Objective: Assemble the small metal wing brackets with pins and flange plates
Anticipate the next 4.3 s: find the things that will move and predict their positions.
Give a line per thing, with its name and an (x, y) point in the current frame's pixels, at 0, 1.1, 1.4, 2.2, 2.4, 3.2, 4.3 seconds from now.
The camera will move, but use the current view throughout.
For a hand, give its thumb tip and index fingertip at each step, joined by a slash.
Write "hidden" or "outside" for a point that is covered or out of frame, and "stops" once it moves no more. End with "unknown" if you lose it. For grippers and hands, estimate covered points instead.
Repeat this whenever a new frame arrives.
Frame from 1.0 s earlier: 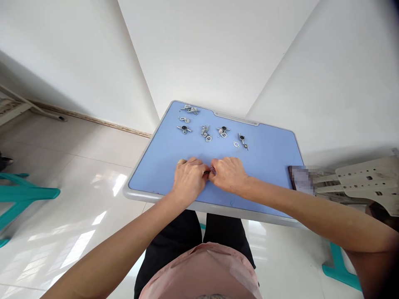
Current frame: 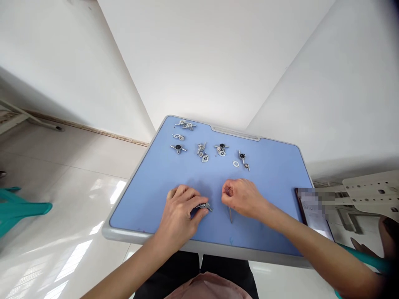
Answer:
small clear-handled screwdriver: (230, 211) (222, 224) (222, 224) (222, 224) (222, 224) (222, 224) (219, 202)
left hand: (205, 205)/(209, 202) (204, 201)/(208, 205) (204, 201)/(207, 207) (206, 203)/(206, 204) (206, 202)/(206, 205) stops
right hand: (227, 196)/(225, 200) (217, 205)/(215, 209) (216, 203)/(216, 206) (219, 206)/(219, 209) (219, 207)/(220, 210) (216, 204)/(216, 206) (224, 197)/(223, 201)

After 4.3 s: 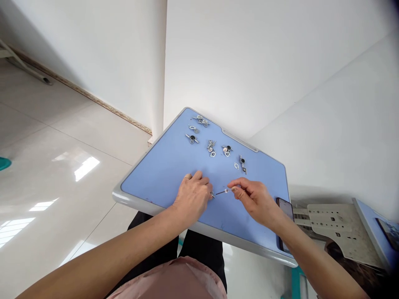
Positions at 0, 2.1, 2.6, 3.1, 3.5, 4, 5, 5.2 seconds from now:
small clear-handled screwdriver: (226, 191) hidden hidden (226, 202) (220, 195) (231, 199) (252, 207) (246, 205)
silver wing bracket with flange plate: (212, 195) hidden hidden (210, 196) (209, 194) (211, 195) (206, 177) (203, 178)

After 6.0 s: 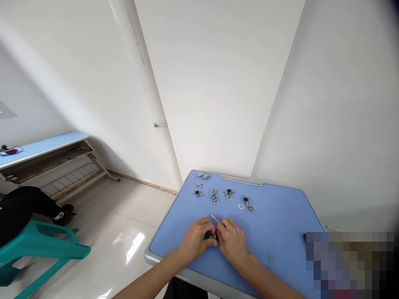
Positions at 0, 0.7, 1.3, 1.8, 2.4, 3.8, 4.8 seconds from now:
small clear-handled screwdriver: (216, 219) (218, 225) (220, 222) (219, 218) (225, 220) (248, 226) (252, 225)
silver wing bracket with flange plate: (212, 236) (210, 238) (210, 176) stops
metal wing bracket with black center: (198, 194) (198, 194) (198, 194) (198, 194) (195, 195) (205, 225) hidden
left hand: (215, 240)/(214, 239) (212, 240)/(211, 245) (217, 175)/(216, 172) (195, 180)/(198, 180) (197, 198)/(199, 194) (200, 220)/(205, 221) (197, 188)/(198, 183)
right hand: (220, 229)/(218, 234) (219, 240)/(215, 240) (219, 233)/(216, 237) (219, 232)/(216, 236) (224, 230)/(222, 234) (251, 237)/(246, 232) (194, 232)/(192, 219)

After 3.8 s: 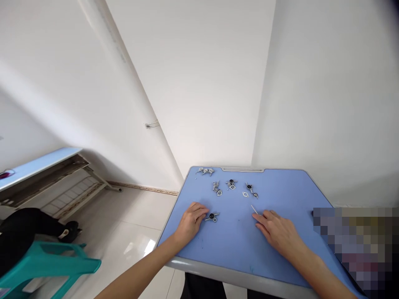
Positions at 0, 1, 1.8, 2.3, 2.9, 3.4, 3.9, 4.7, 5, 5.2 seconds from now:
metal wing bracket with black center: (212, 217) hidden (232, 229) (235, 229) (237, 225) (231, 226) (229, 230) stops
small round metal cap: hidden hidden hidden (229, 226) (229, 227) (224, 223) (224, 223) (225, 223) (226, 216) (223, 211)
left hand: (205, 212)/(211, 212) (199, 182)/(199, 178) (219, 215)/(230, 213) (225, 220)/(229, 218) (226, 223)/(224, 225) (200, 194)/(203, 194) (213, 213)/(216, 213) (222, 218)/(228, 224) (221, 214)/(224, 217) (222, 211)/(221, 214)
right hand: (259, 222)/(254, 218) (201, 225)/(197, 213) (233, 237)/(221, 218) (240, 231)/(233, 222) (241, 228)/(242, 229) (241, 224)/(237, 227) (227, 220)/(218, 217) (234, 218)/(230, 221) (234, 216)/(228, 212) (228, 215)/(224, 214)

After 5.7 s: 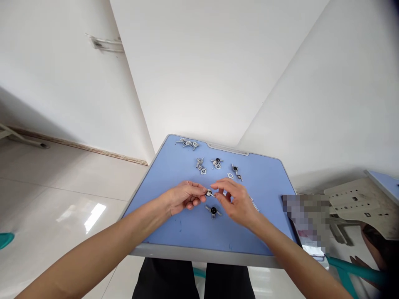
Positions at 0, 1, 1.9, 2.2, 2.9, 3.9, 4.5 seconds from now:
oval metal flange plate: (214, 194) (222, 196) (222, 196) (221, 194) (226, 210) (225, 226) (219, 233)
small round metal cap: (209, 194) (214, 211) stops
left hand: (212, 192)/(205, 194) (208, 211)/(210, 211) (210, 212)/(211, 211) (209, 213)/(211, 211) (206, 213)/(211, 210) (207, 211)/(206, 212) (217, 233)/(211, 245)
right hand: (216, 193)/(209, 189) (220, 215)/(216, 221) (231, 198)/(223, 194) (223, 197)/(217, 193) (228, 208)/(225, 209) (224, 223)/(226, 215) (222, 231)/(220, 235)

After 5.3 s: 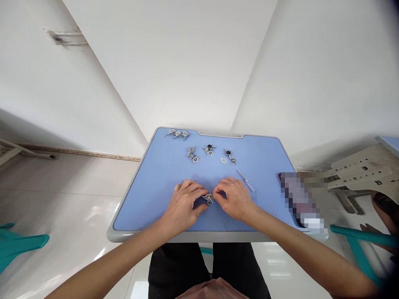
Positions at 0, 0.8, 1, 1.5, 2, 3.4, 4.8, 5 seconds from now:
right hand: (215, 193)/(215, 198) (217, 202)/(217, 200) (215, 200)/(216, 203) (215, 199)/(215, 202) (215, 198)/(214, 203) (214, 198)/(213, 204) (217, 194)/(217, 195) (217, 194)/(216, 196)

